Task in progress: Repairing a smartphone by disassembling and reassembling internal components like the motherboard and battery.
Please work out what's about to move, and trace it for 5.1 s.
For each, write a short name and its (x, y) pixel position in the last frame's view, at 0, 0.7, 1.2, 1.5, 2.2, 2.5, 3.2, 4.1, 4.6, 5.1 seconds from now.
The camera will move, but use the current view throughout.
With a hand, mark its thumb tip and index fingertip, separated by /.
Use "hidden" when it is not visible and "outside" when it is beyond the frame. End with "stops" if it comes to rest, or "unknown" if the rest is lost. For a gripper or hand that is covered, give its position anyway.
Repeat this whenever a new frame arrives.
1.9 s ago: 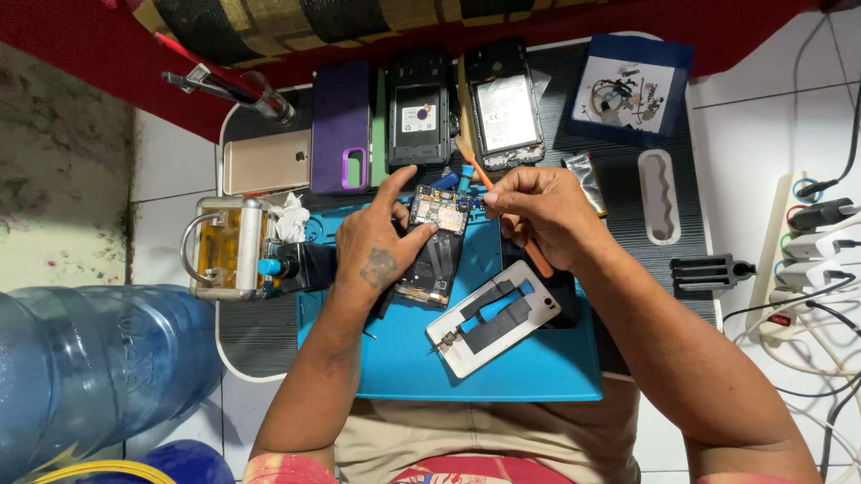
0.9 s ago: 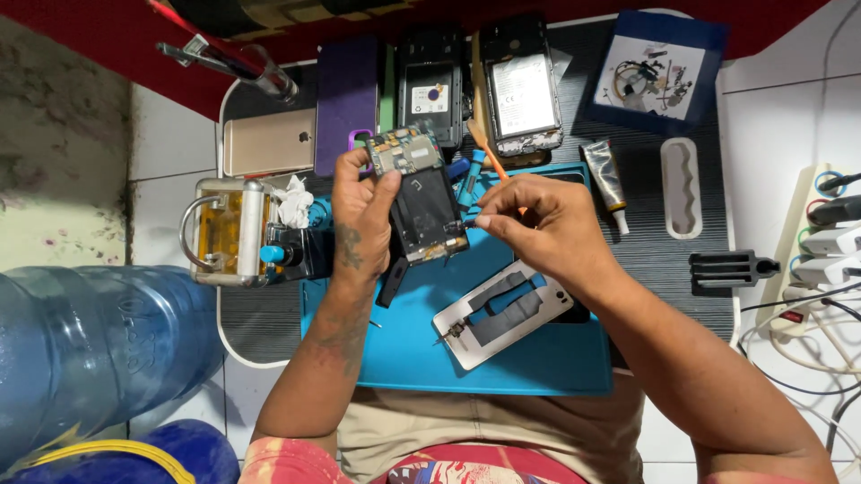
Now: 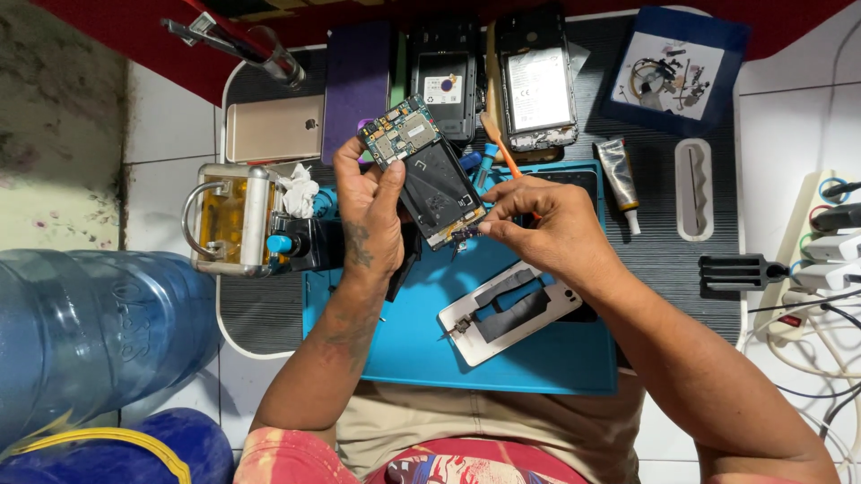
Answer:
opened smartphone chassis with motherboard: (422, 173) (426, 174) (430, 179) (429, 180) (427, 181) (428, 180) (427, 182) (434, 177) (463, 181) (479, 160)
small blue circuit board: (465, 233) (464, 232) (466, 235) (464, 234) (462, 235) (462, 236) (462, 238) (459, 241) (478, 251) (486, 234)
left hand: (401, 158)/(375, 133) (410, 160)/(382, 133) (413, 161)/(389, 136) (414, 162)/(392, 140) (408, 159)/(386, 135) (409, 160)/(387, 136) (408, 162)/(388, 134) (417, 175)/(384, 125) (468, 212)/(425, 126) (470, 245)/(437, 134)
right hand: (487, 222)/(487, 225) (488, 224)/(488, 218) (487, 222)/(491, 204) (486, 223)/(488, 200) (481, 246)/(477, 195) (483, 240)/(478, 191) (482, 239)/(477, 190) (495, 205)/(478, 161) (487, 203)/(476, 169) (500, 185)/(494, 155)

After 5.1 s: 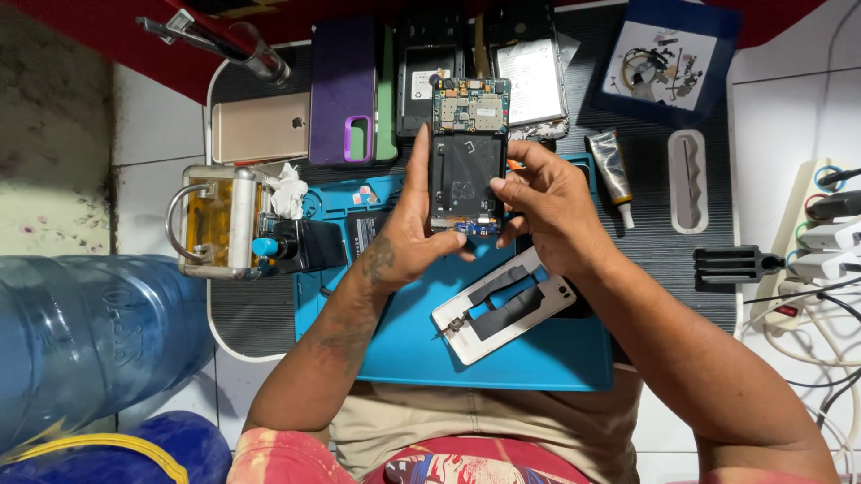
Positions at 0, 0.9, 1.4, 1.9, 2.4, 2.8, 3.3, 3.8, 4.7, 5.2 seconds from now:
opened smartphone chassis with motherboard: (468, 155) (455, 148) (450, 147) (443, 149) stops
left hand: (461, 242)/(425, 129) (458, 230)/(413, 124) (459, 220)/(411, 118) (464, 219)/(411, 131) (462, 217)/(402, 127) (464, 211)/(397, 114) (464, 216)/(398, 121) (470, 216)/(402, 128) (473, 206)/(397, 121) (464, 216)/(404, 130)
right hand: (489, 180)/(483, 149) (480, 217)/(479, 138) (479, 224)/(483, 134) (476, 229)/(481, 134) (475, 233)/(480, 138) (476, 230)/(479, 138) (481, 230)/(480, 143) (478, 235)/(477, 138) (473, 228)/(473, 131) (478, 226)/(478, 139)

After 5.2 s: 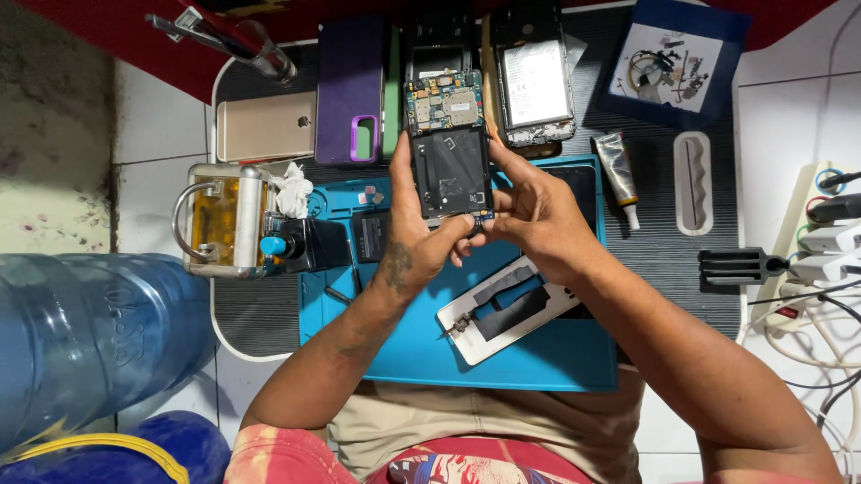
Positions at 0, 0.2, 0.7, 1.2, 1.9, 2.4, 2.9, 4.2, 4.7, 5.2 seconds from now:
opened smartphone chassis with motherboard: (449, 148) (449, 146) (447, 147) (447, 147) (449, 145) (449, 146) (452, 147) (470, 184) (472, 247) (468, 245)
small blue circuit board: (479, 219) (479, 217) (482, 214) (481, 215) (478, 215) (475, 216) (477, 219) (538, 154) (504, 187) (485, 188)
left hand: (470, 217)/(411, 131) (473, 217)/(408, 121) (476, 213)/(407, 124) (479, 209)/(402, 117) (464, 215)/(404, 118) (462, 218)/(403, 117) (465, 221)/(406, 124) (429, 192)/(410, 163) (443, 186)/(439, 161) (463, 189)/(463, 164)
right hand: (484, 227)/(485, 140) (483, 222)/(486, 141) (478, 223)/(483, 133) (480, 226)/(483, 137) (483, 222)/(483, 140) (481, 214)/(479, 134) (481, 213)/(481, 140) (516, 171)/(530, 100) (494, 201)/(485, 126) (486, 202)/(476, 138)

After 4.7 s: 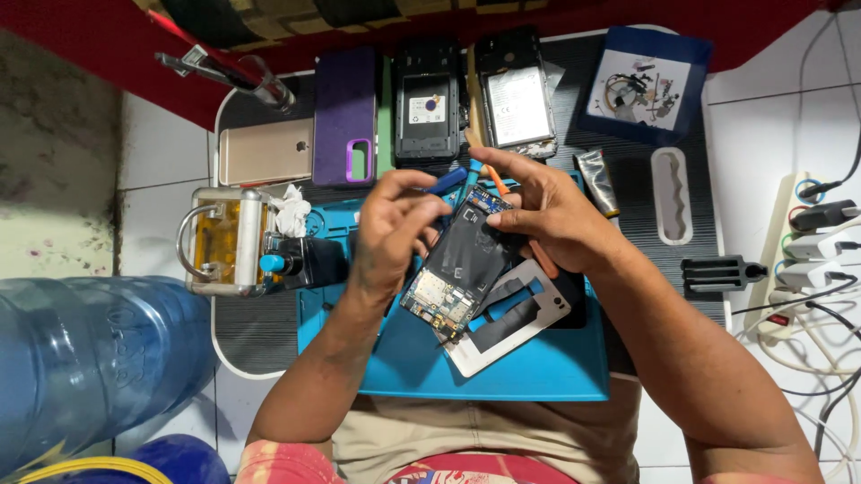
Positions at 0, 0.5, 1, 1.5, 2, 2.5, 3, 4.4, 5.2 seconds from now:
small blue circuit board: (490, 202) (473, 204) (471, 207) (471, 211) (469, 214) (469, 215) (470, 216) (476, 207) (478, 209)
left hand: (433, 203)/(429, 179) (452, 205)/(451, 182) (450, 208)/(455, 190) (451, 212)/(455, 194) (448, 212)/(453, 195) (453, 213)/(453, 194) (455, 217)/(453, 200) (440, 205)/(444, 190) (443, 209)/(448, 195)
right hand: (481, 216)/(471, 146) (474, 217)/(463, 157) (476, 222)/(462, 166) (476, 222)/(456, 164) (469, 224)/(448, 167) (474, 226)/(455, 163) (467, 229)/(447, 165) (476, 223)/(465, 151) (478, 224)/(468, 152)

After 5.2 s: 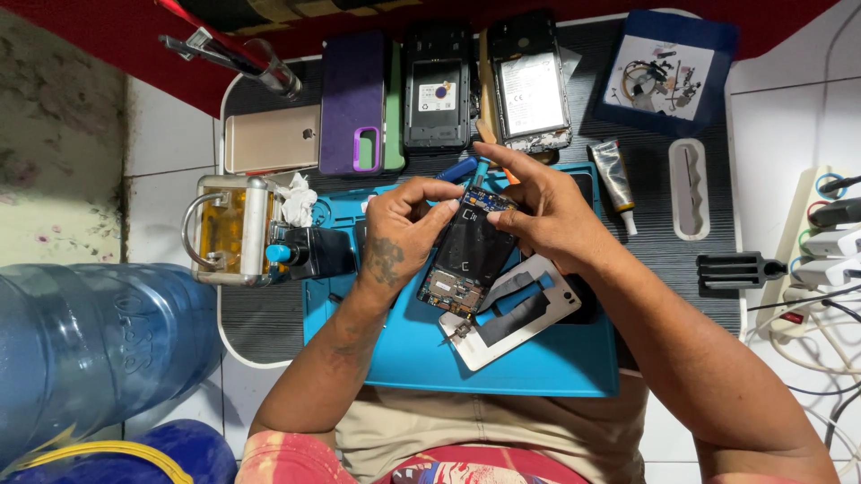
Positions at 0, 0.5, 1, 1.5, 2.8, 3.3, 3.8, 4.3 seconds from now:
opened smartphone chassis with motherboard: (470, 251) (470, 250) (471, 252) (485, 241) (502, 229) (501, 231) (497, 233) (485, 243)
small blue circuit board: (488, 202) (488, 202) (491, 196) (499, 180) (515, 166) (514, 167) (510, 170) (499, 183)
left hand: (453, 201)/(459, 187) (453, 203)/(457, 194) (443, 190)/(450, 177) (451, 206)/(465, 190) (467, 233)/(482, 191) (471, 235)/(485, 191) (469, 227)/(481, 194) (464, 211)/(467, 209)
right hand: (489, 217)/(479, 143) (488, 217)/(474, 142) (494, 217)/(487, 150) (498, 191)/(502, 122) (521, 180)/(528, 107) (516, 182)/(523, 108) (511, 185)/(517, 112) (489, 193)/(492, 123)

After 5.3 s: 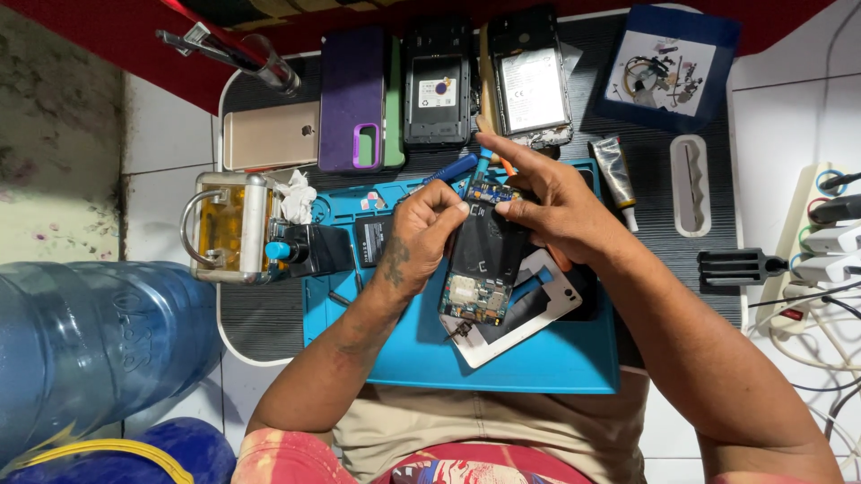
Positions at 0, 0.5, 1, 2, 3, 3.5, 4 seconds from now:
small blue circuit board: (492, 192) (488, 205) (485, 208) (481, 210) stops
right hand: (493, 203)/(480, 133) (495, 215)/(472, 148) (492, 214)/(469, 149) (490, 220)/(465, 150) stops

